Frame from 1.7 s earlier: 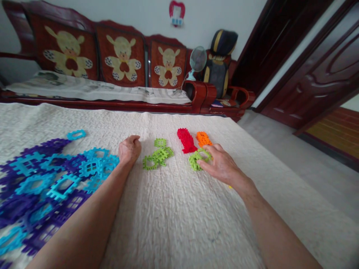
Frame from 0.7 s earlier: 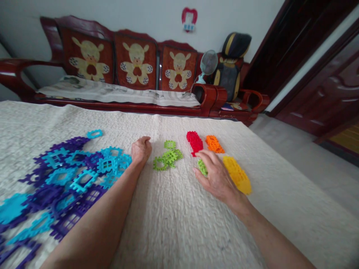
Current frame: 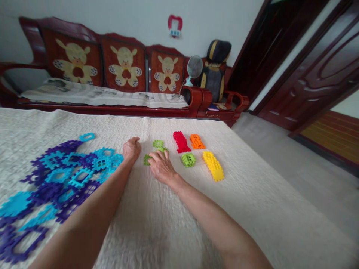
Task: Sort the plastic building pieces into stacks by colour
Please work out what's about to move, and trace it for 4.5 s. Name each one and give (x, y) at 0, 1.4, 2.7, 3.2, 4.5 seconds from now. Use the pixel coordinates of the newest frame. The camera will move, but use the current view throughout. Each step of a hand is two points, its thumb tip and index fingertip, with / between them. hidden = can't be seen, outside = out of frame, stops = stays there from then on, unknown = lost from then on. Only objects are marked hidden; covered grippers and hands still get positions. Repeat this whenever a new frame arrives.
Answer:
green plastic frame piece: (148, 160) (196, 174) (188, 173) (191, 173) (191, 163)
left hand: (136, 142)/(139, 139) (138, 166)/(143, 165) (129, 184)/(136, 180) (132, 182)/(135, 174) (133, 177)/(136, 170)
right hand: (150, 166)/(148, 164) (194, 181)/(197, 166) (192, 180)/(188, 170) (187, 177)/(193, 171) (189, 169)/(196, 157)

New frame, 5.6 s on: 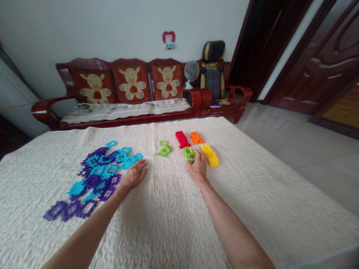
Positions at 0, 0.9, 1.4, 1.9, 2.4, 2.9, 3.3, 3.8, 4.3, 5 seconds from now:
green plastic lattice piece: (165, 151) (165, 151) (165, 151) (165, 151) (164, 150) (183, 172) (186, 164) (191, 156) stops
small green plastic piece: hidden hidden hidden hidden hidden (168, 149) (168, 149) (168, 149) (168, 149) (174, 160)
green square plastic piece: (164, 143) (164, 143) (164, 143) (164, 143) (164, 143) (164, 143) (164, 143) (164, 143) (164, 143) (160, 152)
green triangular plastic piece: hidden hidden hidden hidden hidden (162, 154) (162, 154) (162, 154) (162, 154) (168, 168)
right hand: (189, 160)/(194, 151) (189, 160)/(193, 151) (191, 160)/(195, 150) (171, 163)/(167, 157) (165, 154)/(166, 149) (185, 177)/(183, 167) (185, 169)/(183, 157) (189, 161)/(194, 150) (176, 161)/(172, 153) (159, 162)/(159, 154)

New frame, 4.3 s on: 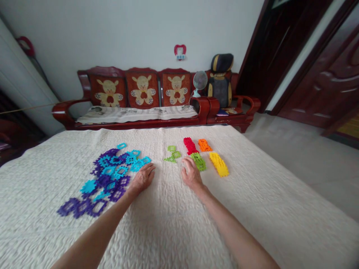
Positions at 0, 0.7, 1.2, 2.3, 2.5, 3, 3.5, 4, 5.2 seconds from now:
small green plastic piece: (176, 155) (182, 166) (187, 175) (199, 181) (197, 179) (201, 166) stops
green square plastic piece: (172, 149) (169, 157) (176, 172) (174, 174) (174, 174) (174, 174) (174, 174) (174, 174) (198, 182)
green triangular plastic piece: (171, 159) (177, 173) (183, 186) stops
left hand: (153, 172)/(156, 168) (152, 171)/(156, 168) (166, 174)/(170, 169) (168, 180)/(173, 176) (168, 180)/(172, 174) (165, 177)/(167, 169) (162, 177)/(166, 171) (162, 177)/(167, 175) (162, 177)/(167, 176)
right hand: (185, 167)/(181, 159) (167, 167)/(167, 159) (190, 177)/(186, 171) (201, 174)/(204, 173) (195, 180)/(200, 175) (198, 170)/(203, 159) (195, 175)/(194, 167) (180, 177)/(182, 172) (198, 187)/(197, 177)

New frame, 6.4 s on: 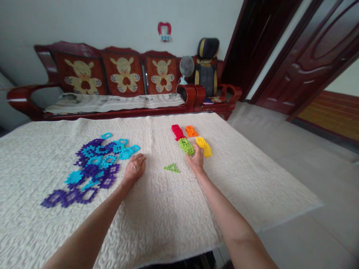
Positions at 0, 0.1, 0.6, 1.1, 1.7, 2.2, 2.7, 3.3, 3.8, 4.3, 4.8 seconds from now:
green triangular plastic piece: (172, 168) (172, 168) (172, 168) (171, 168) (178, 169) (179, 170) (190, 156) (189, 154) (189, 153) (192, 154) (192, 154)
left hand: (143, 161)/(147, 159) (143, 161)/(147, 159) (143, 161)/(147, 161) (139, 165)/(144, 160) (136, 167)/(140, 166) (136, 167)/(140, 165) (136, 167)/(140, 165) (136, 167)/(140, 165) (136, 167)/(141, 166) (135, 168)/(140, 165) (80, 154)/(81, 151)
right hand: (188, 154)/(193, 144) (187, 154)/(193, 144) (183, 161)/(182, 154) (174, 169)/(173, 164) (180, 172)/(179, 162) (181, 177)/(174, 168) (186, 161)/(191, 150) (187, 158)/(190, 147) (187, 158)/(189, 147) (169, 160)/(165, 152) (164, 158)/(163, 155)

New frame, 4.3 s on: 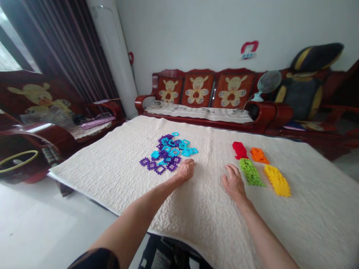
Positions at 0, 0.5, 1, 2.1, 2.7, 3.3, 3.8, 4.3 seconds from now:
pile of blue and purple plastic pieces: (167, 153) (169, 155) (169, 155) (177, 161) (174, 160) (178, 164) (178, 165) hidden
left hand: (191, 167)/(196, 167) (161, 142)/(161, 140) (167, 134)/(167, 134) (183, 144)/(184, 145) (146, 156)/(148, 159) (163, 154)/(164, 153) (169, 140)/(170, 144) unknown
right hand: (225, 175)/(223, 166) (219, 171)/(217, 168) (219, 171)/(218, 167) (219, 171)/(219, 167) (219, 171)/(218, 167) (220, 171)/(218, 168) (220, 167)/(219, 164) (219, 167)/(217, 163)

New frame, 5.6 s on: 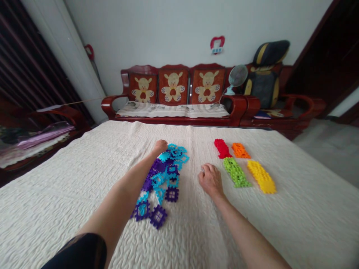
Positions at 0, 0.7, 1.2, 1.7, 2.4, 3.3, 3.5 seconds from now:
green toothed plastic piece: hidden hidden (170, 149) (158, 151) (157, 166) (180, 189) (181, 188)
right hand: (203, 172)/(201, 168) (203, 172)/(202, 168) (203, 172)/(201, 169) (203, 172)/(202, 168) (206, 191)/(200, 185) (199, 195)/(197, 188) (178, 190)/(185, 184)

